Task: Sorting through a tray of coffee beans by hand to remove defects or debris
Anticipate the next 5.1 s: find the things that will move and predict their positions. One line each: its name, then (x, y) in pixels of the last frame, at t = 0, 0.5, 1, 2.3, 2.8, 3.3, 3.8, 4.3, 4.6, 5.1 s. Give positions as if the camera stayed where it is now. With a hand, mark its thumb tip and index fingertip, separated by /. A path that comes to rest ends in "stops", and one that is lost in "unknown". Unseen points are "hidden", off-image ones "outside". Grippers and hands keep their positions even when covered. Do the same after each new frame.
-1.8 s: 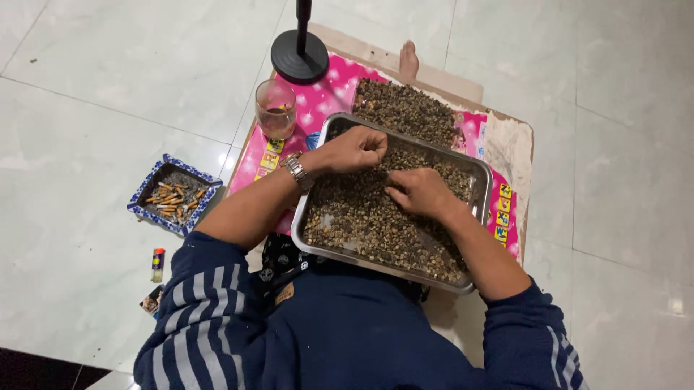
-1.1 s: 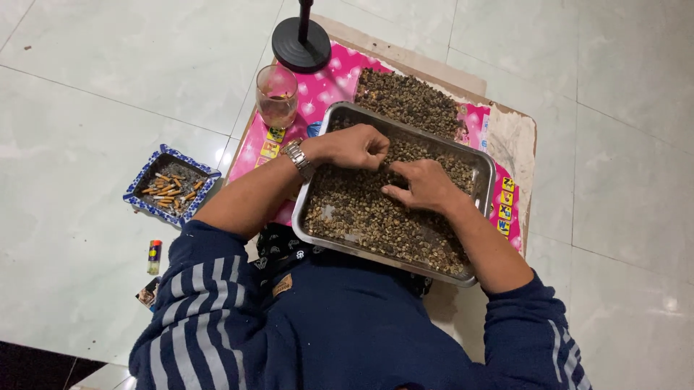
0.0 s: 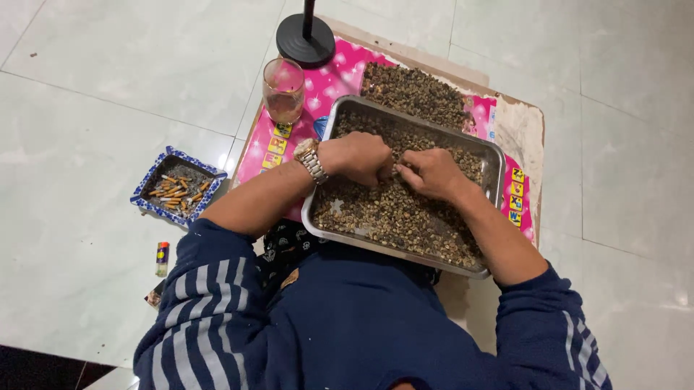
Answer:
left hand: (373, 184)/(374, 181) (394, 159)/(384, 159) (390, 135)/(389, 137) (395, 155)/(388, 158) (398, 136)/(390, 146) (391, 156)/(390, 161) (391, 177)/(388, 172) (389, 156)/(389, 152) (378, 168)/(379, 165) (383, 164)/(381, 166)
right hand: (400, 165)/(411, 168) (400, 171)/(404, 166) (406, 154)/(409, 154) (407, 164)/(409, 158) (399, 166)/(407, 167) (412, 153)/(412, 158) (398, 172)/(399, 169) (410, 156)/(410, 153) (427, 138)/(424, 139) (403, 166)/(404, 162)

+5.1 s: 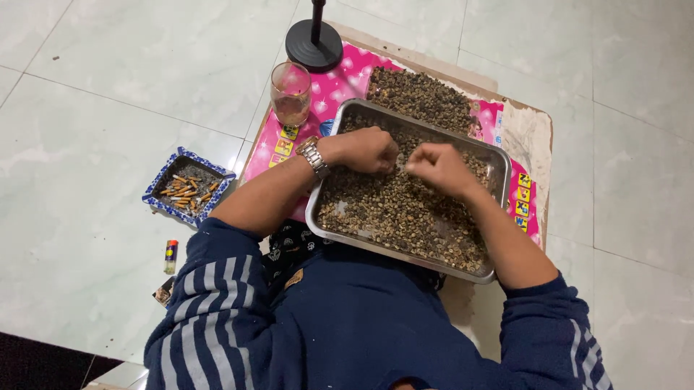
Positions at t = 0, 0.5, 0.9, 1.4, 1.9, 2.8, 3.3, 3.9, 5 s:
left hand: (389, 170)/(387, 171) (379, 177)/(380, 172) (396, 162)/(395, 162) (418, 112)/(399, 126) (396, 149)/(405, 146) (383, 256)/(376, 253) (348, 264)/(350, 264) (377, 171)/(383, 171) (401, 173)/(407, 174)
right hand: (408, 172)/(409, 168) (400, 174)/(403, 171) (427, 141)/(428, 147) (466, 94)/(454, 117) (450, 149)/(446, 131) (403, 261)/(405, 261) (445, 277)/(452, 274) (455, 183)/(452, 179) (424, 201)/(424, 197)

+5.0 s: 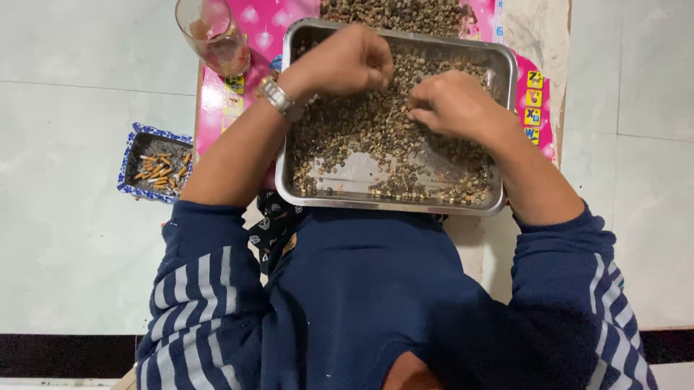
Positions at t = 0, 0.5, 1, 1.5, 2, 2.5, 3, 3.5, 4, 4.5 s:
left hand: (381, 86)/(389, 84) (378, 75)/(382, 81) (388, 89)/(390, 90) (398, 95)/(397, 92) (410, 53)/(387, 72) (406, 82)/(393, 83) (405, 81)/(393, 85) (405, 82)/(390, 85) (403, 81)/(390, 87) (387, 85)/(387, 78)
right hand: (417, 115)/(417, 110) (437, 67)/(430, 54) (436, 76)/(429, 76) (436, 75)/(430, 63) (463, 41)/(455, 40) (453, 43)/(440, 42) (449, 54)/(435, 41) (450, 49)/(433, 43) (442, 38)/(427, 27) (427, 68)/(408, 61)

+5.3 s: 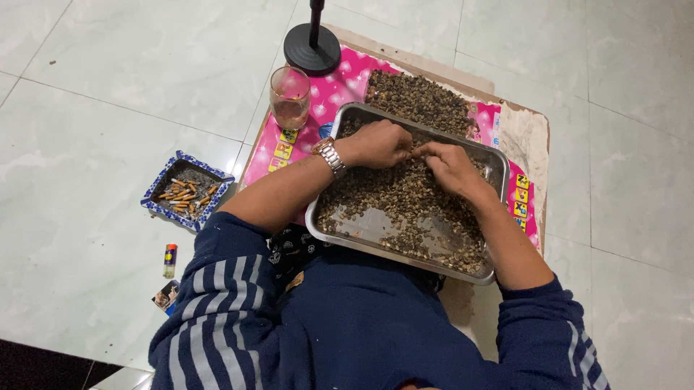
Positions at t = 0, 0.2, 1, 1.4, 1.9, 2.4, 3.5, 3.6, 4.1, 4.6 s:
left hand: (405, 155)/(405, 154) (405, 153)/(404, 153) (403, 158)/(399, 156) (392, 174)/(386, 172) (403, 160)/(392, 168) (398, 182)/(393, 170) (406, 183)/(396, 175) (407, 183)/(394, 176) (408, 186)/(391, 179) (409, 186)/(389, 180)
right hand: (433, 162)/(417, 157) (416, 172)/(414, 160) (421, 159)/(430, 167) (417, 169)/(426, 167) (414, 174)/(412, 166) (418, 168)/(424, 164) (421, 152)/(433, 159) stops

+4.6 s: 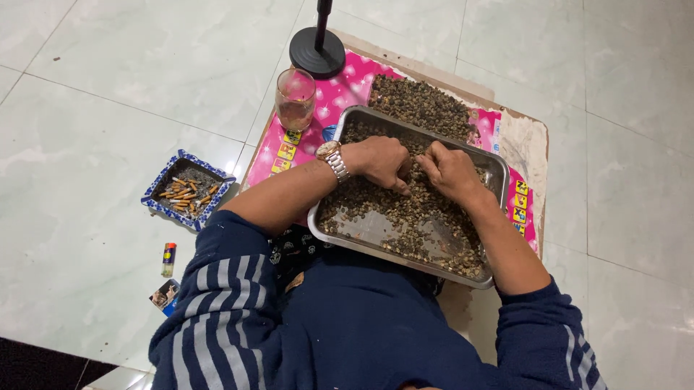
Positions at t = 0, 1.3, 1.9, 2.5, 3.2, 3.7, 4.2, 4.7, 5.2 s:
left hand: (410, 188)/(390, 181) (406, 173)/(400, 170) (405, 162)/(406, 163) (419, 86)/(431, 86) (381, 190)/(380, 187) (399, 159)/(405, 164) (392, 174)/(389, 164) (394, 175)/(391, 173) (396, 157)/(394, 158)
right hand: (420, 158)/(433, 163) (436, 144)/(436, 161) (429, 154)/(434, 165) (467, 85)/(453, 101) (409, 203)/(409, 187) (417, 174)/(412, 168) (427, 170)/(416, 163) (422, 170)/(416, 169) (437, 172)/(420, 169)

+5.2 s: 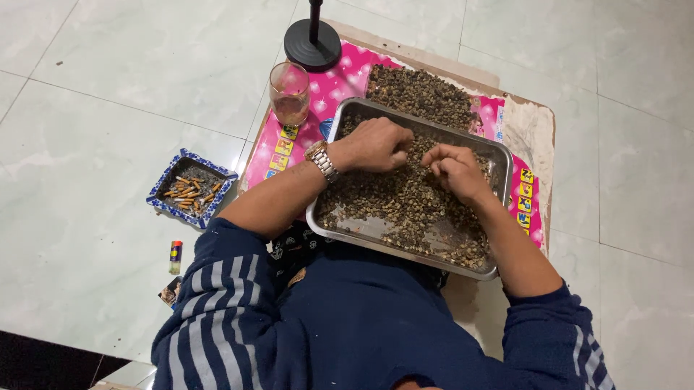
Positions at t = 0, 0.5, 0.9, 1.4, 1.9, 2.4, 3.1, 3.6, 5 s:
left hand: (400, 152)/(398, 154) (396, 180)/(399, 169) (405, 152)/(403, 153) (393, 201)/(401, 186) (406, 148)/(406, 149) (406, 146)/(403, 149) (400, 161)/(395, 162) (405, 139)/(402, 139) (401, 142)/(400, 141)
right hand: (442, 167)/(424, 164) (425, 173)/(423, 166) (426, 159)/(428, 159) (407, 200)/(416, 176) (424, 166)/(428, 160) (422, 162)/(438, 175) (418, 178)/(426, 168) (422, 172)/(426, 169) (405, 198)/(410, 178)

